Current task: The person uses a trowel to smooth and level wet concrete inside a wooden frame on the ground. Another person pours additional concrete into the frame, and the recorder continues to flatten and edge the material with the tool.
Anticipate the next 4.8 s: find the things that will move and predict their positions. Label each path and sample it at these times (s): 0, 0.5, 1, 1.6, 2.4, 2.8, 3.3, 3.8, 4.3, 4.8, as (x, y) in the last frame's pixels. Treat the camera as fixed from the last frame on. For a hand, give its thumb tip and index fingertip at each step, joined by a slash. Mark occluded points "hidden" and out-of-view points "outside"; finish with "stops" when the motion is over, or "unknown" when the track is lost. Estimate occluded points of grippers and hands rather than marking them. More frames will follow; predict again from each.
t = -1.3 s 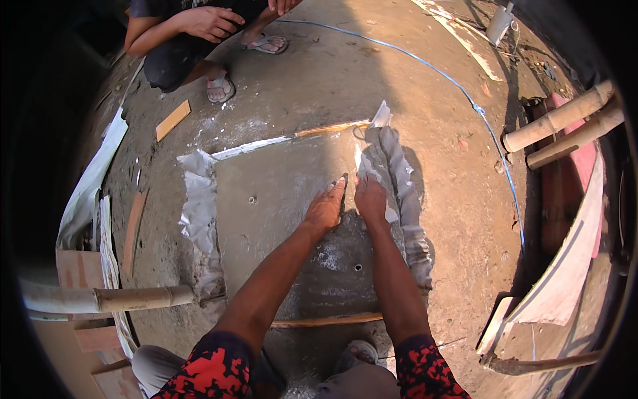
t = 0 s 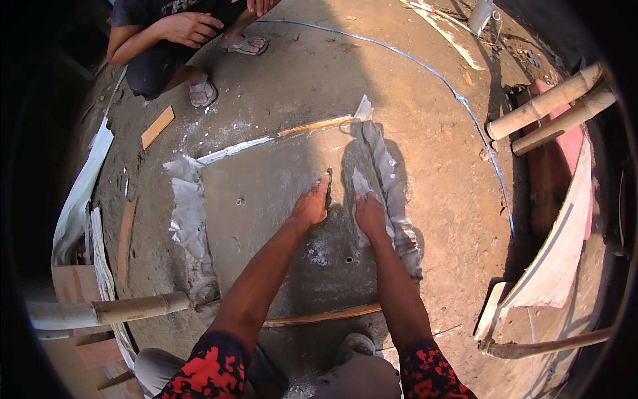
flat concrete-smeared board (makeshift trowel): (361, 190) (370, 209) (370, 210) (370, 238) (384, 241) (365, 235) (372, 229) (340, 255) (324, 258) (313, 252)
left hand: (320, 208)/(322, 173) (322, 206)/(324, 174) (325, 201)/(330, 177) (347, 264)/(351, 257) (347, 264)/(349, 259) (346, 272)/(349, 262) (343, 276)/(350, 263) (311, 318)/(319, 308) (283, 383)/(289, 361) (282, 381)/(290, 359)
right hand: (355, 196)/(361, 199) (370, 217)/(375, 220) (372, 216)/(376, 219) (372, 242)/(374, 245) (376, 257)/(385, 255) (365, 242)/(370, 245) (378, 234)/(382, 238) (338, 259)/(336, 266) (327, 255)/(322, 261) (314, 252)/(314, 259)

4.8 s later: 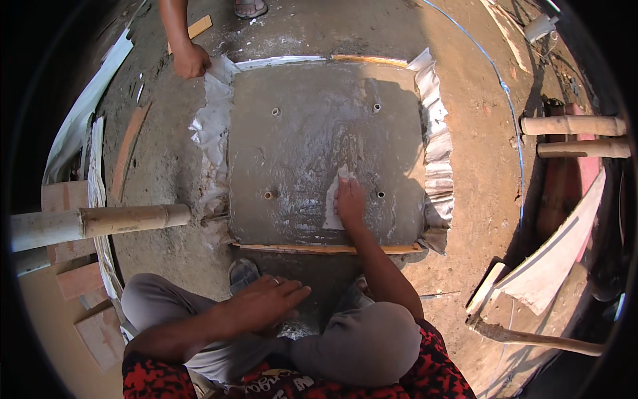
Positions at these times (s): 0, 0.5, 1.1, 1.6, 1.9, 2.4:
flat concrete-smeared board (makeshift trowel): (342, 180) (347, 186) (353, 188) (373, 216) (361, 231) (402, 272)
left hand: (294, 315)/(307, 290) (295, 316)/(307, 290) (294, 316)/(306, 288) (293, 315)/(307, 288) (296, 316)/(312, 289) (320, 389)/(327, 363)
right hand: (343, 179)/(340, 188) (347, 186)/(343, 192) (355, 188)/(347, 194) (384, 225)/(389, 228) (372, 244)/(377, 246) (421, 273)/(422, 279)

